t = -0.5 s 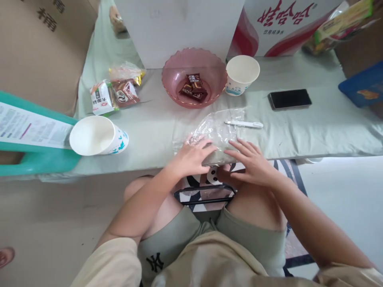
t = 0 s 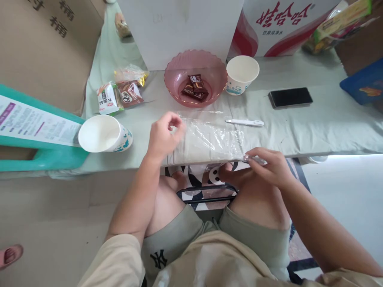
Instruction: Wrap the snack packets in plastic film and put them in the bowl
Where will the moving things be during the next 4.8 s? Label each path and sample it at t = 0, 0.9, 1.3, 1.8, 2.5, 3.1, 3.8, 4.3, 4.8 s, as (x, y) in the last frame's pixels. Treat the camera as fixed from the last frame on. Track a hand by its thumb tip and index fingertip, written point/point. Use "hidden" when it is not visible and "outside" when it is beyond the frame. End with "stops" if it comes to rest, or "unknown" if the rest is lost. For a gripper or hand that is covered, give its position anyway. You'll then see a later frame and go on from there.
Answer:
clear plastic film sheet: (212, 137) (218, 130) (212, 131) (205, 134) (209, 149) (212, 133) (204, 136) (205, 134) (213, 128)
left hand: (189, 131)/(188, 123) (180, 120)/(180, 123) (174, 115)/(175, 122) (190, 126)/(192, 119) (211, 160)/(216, 145) (207, 140)/(211, 140) (192, 134)/(190, 131) (197, 134)/(195, 115) (202, 133)/(200, 126)
right hand: (248, 158)/(245, 160) (258, 128)/(258, 134) (245, 129)/(255, 120) (218, 145)/(215, 129) (230, 164)/(226, 169) (221, 144)/(221, 136) (220, 135)/(223, 119) (215, 144)/(211, 135) (223, 130)/(223, 132)

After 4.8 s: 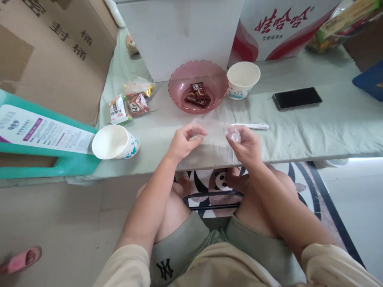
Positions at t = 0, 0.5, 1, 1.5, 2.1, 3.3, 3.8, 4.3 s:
clear plastic film sheet: (215, 133) (210, 140) (210, 134) (207, 141) (210, 144) (239, 80) hidden hidden
reddish-brown snack packet: (138, 104) (138, 104) (138, 104) (138, 104) (138, 104) (138, 104) (138, 104) (140, 114)
left hand: (204, 138)/(203, 131) (200, 147)/(200, 150) (199, 135)/(196, 122) (200, 135)/(199, 117) (204, 134)/(207, 137) (205, 128)/(207, 121) (197, 129)/(198, 129) (200, 127)/(199, 125)
right hand: (226, 135)/(226, 137) (220, 153)/(219, 148) (222, 138)/(221, 128) (208, 145)/(210, 140) (223, 137)/(220, 138) (226, 78)/(231, 78) (169, 77)/(166, 75) (143, 118)/(136, 114)

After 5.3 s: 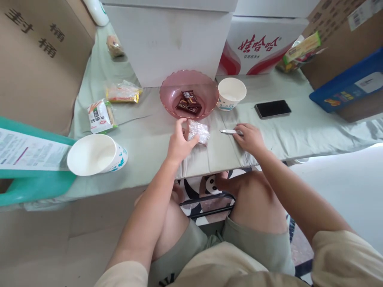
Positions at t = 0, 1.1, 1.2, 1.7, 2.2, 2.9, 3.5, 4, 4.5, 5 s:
clear plastic film sheet: (199, 132) (193, 137) (193, 136) (184, 140) (194, 139) (177, 135) (186, 139) (188, 141) (195, 149) (198, 151)
reddish-brown snack packet: (198, 132) (194, 138) (192, 136) (187, 140) (188, 141) (186, 141) (189, 142) (188, 142) (192, 137) (215, 133)
left hand: (198, 137)/(190, 123) (189, 138)/(189, 133) (184, 135)/(186, 134) (172, 126)/(171, 125) (163, 135)/(163, 127) (151, 122)/(152, 120) (178, 144)/(176, 142) (174, 160)/(173, 157) (188, 127)/(189, 124) (177, 136)/(178, 131)
right hand: (235, 134)/(234, 131) (233, 136)/(232, 134) (231, 135)/(230, 131) (193, 142)/(192, 139) (226, 135)/(220, 131) (198, 139)/(191, 132) (204, 141)/(197, 135) (217, 158)/(211, 155) (188, 149)/(181, 139) (205, 145)/(206, 127)

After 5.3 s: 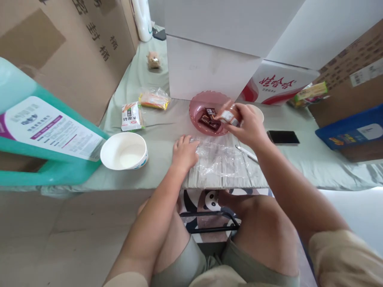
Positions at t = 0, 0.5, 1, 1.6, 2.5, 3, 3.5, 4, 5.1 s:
clear plastic film sheet: (218, 159) (210, 166) (216, 165) (224, 162) (221, 155) (221, 160) (238, 171) (226, 148) (223, 164)
reddish-brown snack packet: (229, 114) (212, 123) stops
left hand: (192, 153)/(198, 145) (191, 149)/(198, 138) (204, 170)/(207, 159) (213, 194)/(218, 168) (194, 143)/(194, 146) (200, 144)/(196, 140) (216, 159)/(219, 148) (223, 153)/(222, 149) (214, 153)/(215, 158)
right hand: (223, 126)/(227, 108) (226, 202)/(216, 174) (241, 198)/(231, 182) (252, 161)/(251, 161) (251, 151)/(244, 160) (247, 168)/(251, 157) (227, 170)/(226, 149) (227, 149)/(230, 151) (236, 154)/(234, 159)

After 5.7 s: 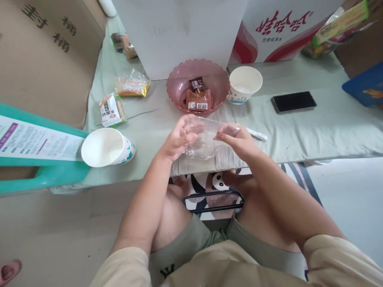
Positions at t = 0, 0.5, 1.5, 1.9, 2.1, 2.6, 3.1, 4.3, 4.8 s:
clear plastic film sheet: (205, 139) (210, 136) (213, 132) (227, 122) (255, 64) hidden hidden hidden hidden
yellow-orange snack packet in film: (132, 84) (132, 84) (132, 84) (132, 84) (132, 84) (132, 84) (127, 90) (209, 126) (192, 129)
white utility knife: (254, 133) (254, 133) (254, 133) (254, 133) (254, 133) (254, 133) (254, 133) (254, 133) (238, 130)
left hand: (199, 136)/(198, 121) (195, 131)/(197, 127) (212, 133)/(216, 131) (196, 125)/(198, 119) (191, 120)/(193, 121) (183, 115)/(184, 120) (166, 118)/(163, 124) (218, 139)/(214, 121) (199, 148)/(198, 130)
right hand: (215, 135)/(219, 134) (224, 127)/(224, 126) (213, 135)/(216, 137) (226, 122)/(231, 125) (249, 78)/(252, 74) (222, 66)/(225, 68) (137, 97)/(134, 94) (214, 137)/(214, 137) (240, 132)/(240, 127)

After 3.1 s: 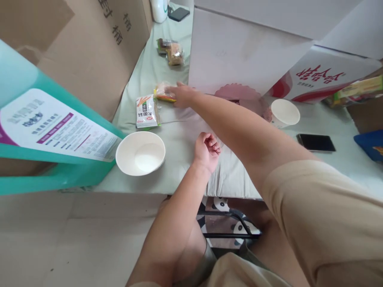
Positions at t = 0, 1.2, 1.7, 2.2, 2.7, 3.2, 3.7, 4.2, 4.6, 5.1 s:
yellow-orange snack packet in film: (166, 93) (255, 151) (234, 149) (244, 160) (246, 154) (250, 161) (249, 155) (245, 148) (247, 149) (252, 143)
white utility knife: (346, 180) (346, 180) (283, 162) (319, 198) (314, 173) (304, 166) (305, 172) (311, 168) (327, 179) (316, 179)
left hand: (212, 133)/(209, 139) (270, 168)/(263, 148) (241, 171)/(242, 153) (248, 168)/(249, 156) (254, 171)/(248, 162) (251, 177)/(251, 147) (257, 164)/(255, 153) (250, 160)/(252, 153) (252, 157)/(243, 150) (263, 156)/(243, 151)
right hand: (178, 103)/(175, 100) (260, 164)/(258, 163) (272, 161)/(271, 155) (255, 185)/(252, 174) (256, 166)/(258, 163) (257, 163)/(260, 144) (263, 162)/(258, 160) (261, 158)/(252, 149) (273, 162)/(266, 168) (262, 162)/(263, 180)

